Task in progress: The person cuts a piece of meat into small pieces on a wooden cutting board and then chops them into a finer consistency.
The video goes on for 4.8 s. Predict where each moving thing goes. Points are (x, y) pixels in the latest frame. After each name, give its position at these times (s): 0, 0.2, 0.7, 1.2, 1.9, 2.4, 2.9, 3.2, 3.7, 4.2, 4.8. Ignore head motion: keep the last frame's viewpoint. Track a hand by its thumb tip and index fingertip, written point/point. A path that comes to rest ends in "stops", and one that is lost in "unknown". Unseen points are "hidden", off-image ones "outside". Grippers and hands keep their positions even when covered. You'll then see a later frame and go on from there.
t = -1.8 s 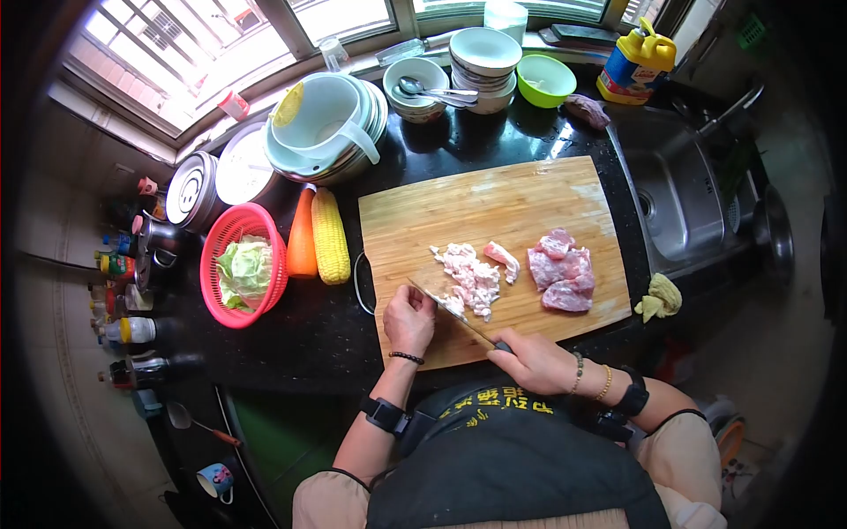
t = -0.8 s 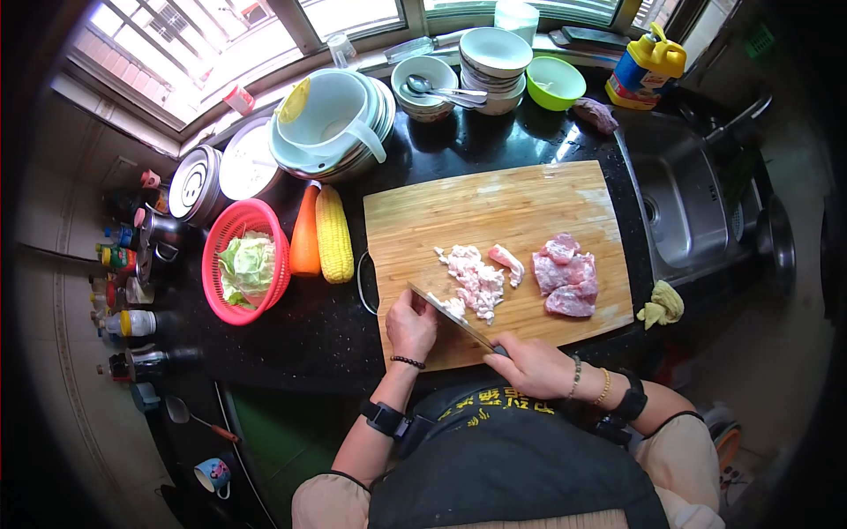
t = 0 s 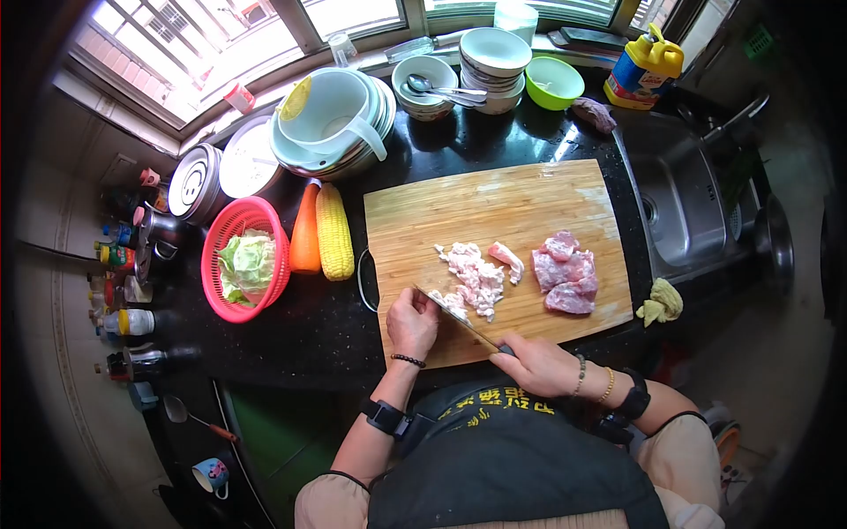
cleaver with dark handle: (463, 324) (433, 301) (476, 325) (430, 303) (433, 305) (443, 312) (463, 323) (450, 311) (472, 317) (449, 316) (467, 326)
right hand: (495, 361)/(503, 350) (460, 339)/(474, 330) (510, 364)/(515, 357) (461, 342)/(473, 333) (462, 344)/(475, 336) (471, 350)/(483, 346) (501, 358)/(510, 370) (486, 340)/(489, 353) (509, 349)/(514, 361) (481, 353)/(490, 348) (505, 362)/(514, 369)

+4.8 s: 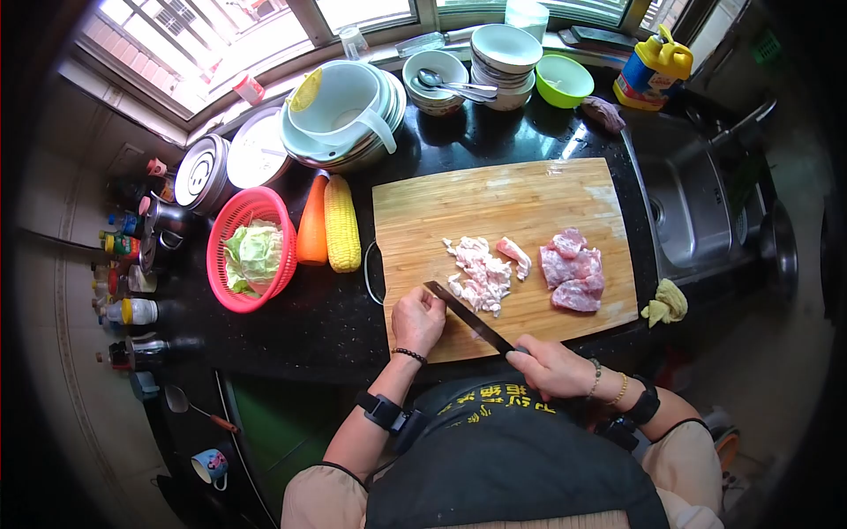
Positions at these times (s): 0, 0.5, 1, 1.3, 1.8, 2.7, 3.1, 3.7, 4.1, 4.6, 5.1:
cleaver with dark handle: (474, 320) (469, 317) (468, 314) (513, 306) (493, 331) (463, 299) (493, 276) (485, 301) (488, 305) (468, 280) (484, 305)
strip of fatty pork: (516, 254) (516, 254) (516, 254) (516, 254) (516, 254) (388, 258) (450, 288) (440, 284) hidden hidden hidden
pile of chopped pork fat: (480, 274) (480, 274) (480, 274) (480, 274) (480, 274) (480, 274) (492, 255) (484, 258) stops
left hand: (436, 297)/(431, 304) (435, 300)/(431, 305) (434, 299)/(430, 302) (446, 271)/(443, 274) (494, 241)/(495, 231) (382, 264)/(379, 269) (447, 297)/(436, 294) (451, 283)/(442, 280) stops
right hand: (511, 357)/(519, 365) (506, 345)/(516, 360) (503, 341)/(512, 355) (548, 343)/(556, 355) (533, 368)/(540, 355) (498, 333)/(506, 327) (522, 317)/(526, 321) (515, 350)/(523, 333) (519, 355)/(533, 340) (494, 328)/(507, 316) (508, 355)/(523, 341)

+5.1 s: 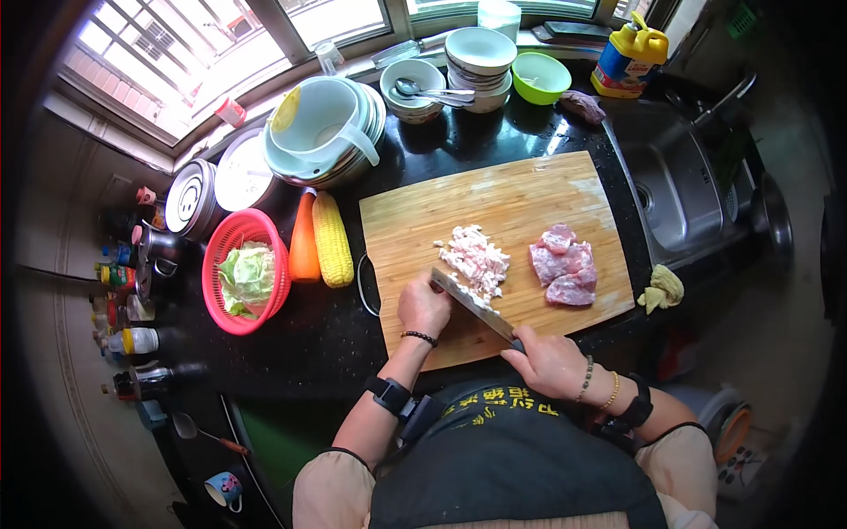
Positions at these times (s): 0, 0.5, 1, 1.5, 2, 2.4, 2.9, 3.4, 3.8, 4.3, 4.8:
cleaver with dark handle: (478, 308) (478, 304) (464, 292) (458, 287) (450, 287) (472, 306) (462, 295) (430, 275) (453, 295) (468, 307) (473, 286)
left hand: (448, 286)/(441, 286) (450, 286)/(441, 290) (450, 287)/(440, 291) (449, 288)/(441, 289) (448, 288)/(439, 291) (446, 287)/(435, 297) (447, 293)/(437, 297) (445, 292)/(437, 292) (444, 293)/(435, 295) (445, 292)/(435, 296) (440, 304)/(433, 296)
right hand: (506, 355)/(520, 340) (509, 349)/(519, 334) (495, 335)/(507, 321) (489, 330)/(499, 320) (478, 329)/(491, 319) (501, 345)/(513, 336) (495, 339)/(505, 330) (457, 316)/(473, 306) (483, 337)/(497, 325) (500, 344)/(512, 333) (502, 324)/(512, 325)

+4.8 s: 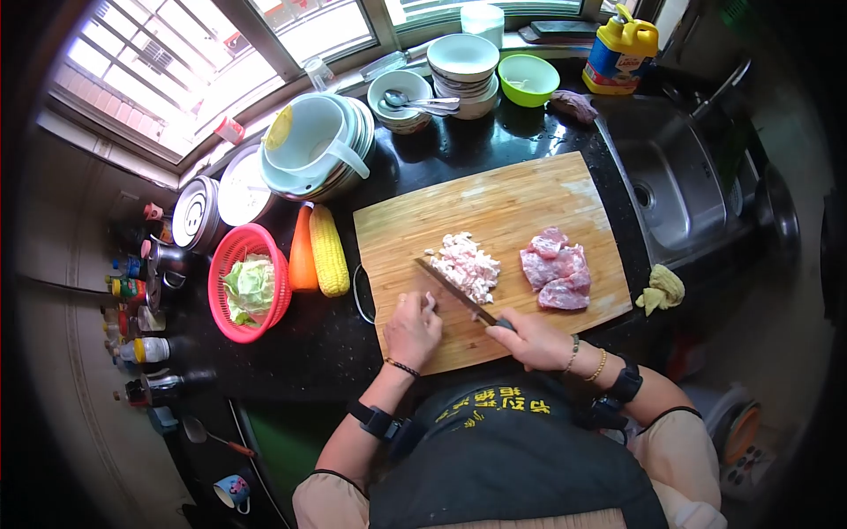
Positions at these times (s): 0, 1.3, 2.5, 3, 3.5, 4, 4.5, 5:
cleaver with dark handle: (459, 294) (444, 284) (423, 268) (432, 286) (453, 302) (438, 303) (450, 309) (437, 275)
left hand: (431, 311)/(424, 304) (438, 288)/(431, 294) (438, 290)/(429, 294) stops
right hand: (487, 331)/(500, 331) (473, 327)/(485, 318) (452, 309)/(461, 298) (460, 322)/(472, 316) (485, 342)/(491, 330) (471, 343)/(487, 329) (485, 348)/(501, 335) (466, 315)/(476, 304)

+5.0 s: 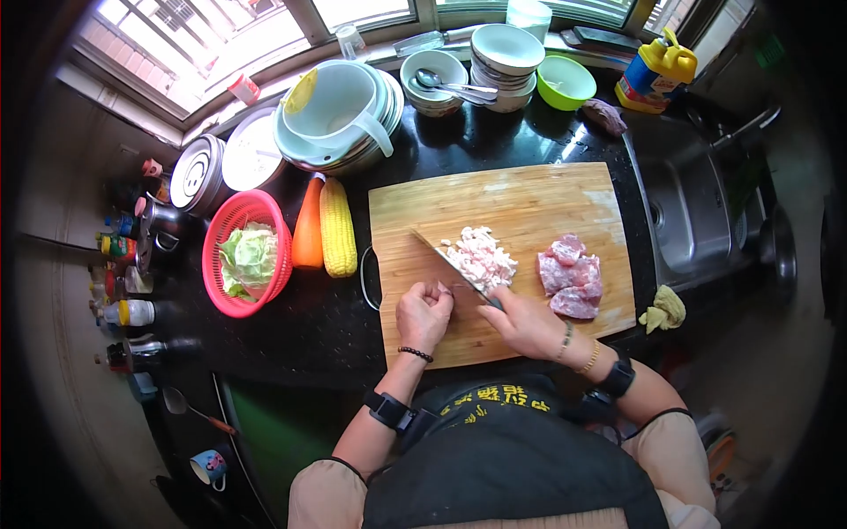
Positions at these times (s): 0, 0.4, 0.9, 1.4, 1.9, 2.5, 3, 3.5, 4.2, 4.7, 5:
cleaver with dark handle: (455, 268) (463, 256) (482, 261) (466, 309) (452, 299) (455, 291) (484, 301) (459, 287) (458, 287) (447, 283) (467, 308)
left hand: (446, 288)/(438, 298) (455, 292)/(445, 294) (449, 278)/(446, 280) (444, 295)/(435, 293) (442, 294)/(435, 291) (453, 309)/(444, 301) (455, 284)/(436, 285) (452, 275)/(441, 276) (450, 276)/(441, 274) (451, 281)/(443, 273) (451, 280)/(440, 280)
right hand: (482, 314)/(491, 303) (496, 298)/(495, 306) (516, 308)/(512, 314) (504, 355)/(517, 338) (486, 340)/(496, 326) (484, 329)/(492, 319) (506, 349)/(512, 341) (472, 338)/(491, 331) (475, 343)/(494, 334) (467, 334)/(482, 320) (493, 364)/(504, 349)

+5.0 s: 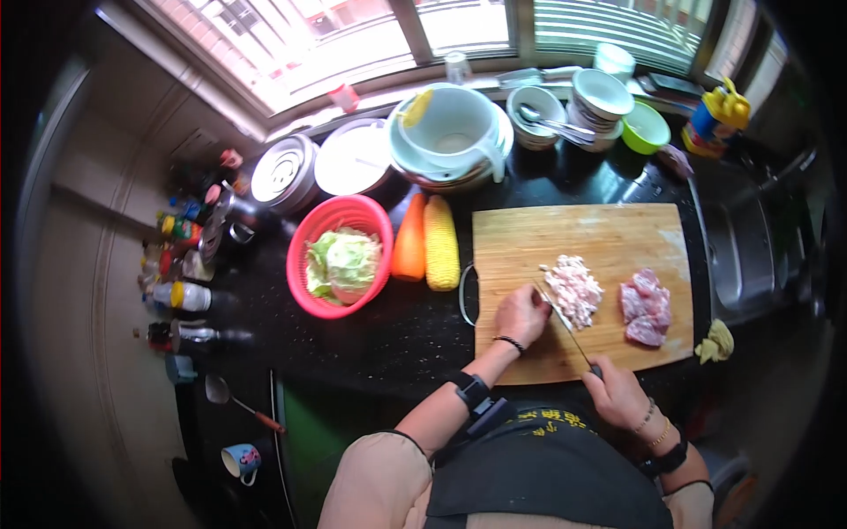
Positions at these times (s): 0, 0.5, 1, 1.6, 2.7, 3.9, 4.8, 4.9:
cleaver with dark handle: (565, 327) (546, 299) (560, 323) (568, 332) (547, 304) (557, 325) (548, 303) (557, 314)
right hand: (585, 378)/(593, 365) (565, 346)/(574, 335) (580, 371)/(589, 358) (591, 379)/(595, 368) (565, 347)/(573, 342) (575, 372)/(579, 372) (570, 342)/(571, 348) (578, 352)/(579, 361)

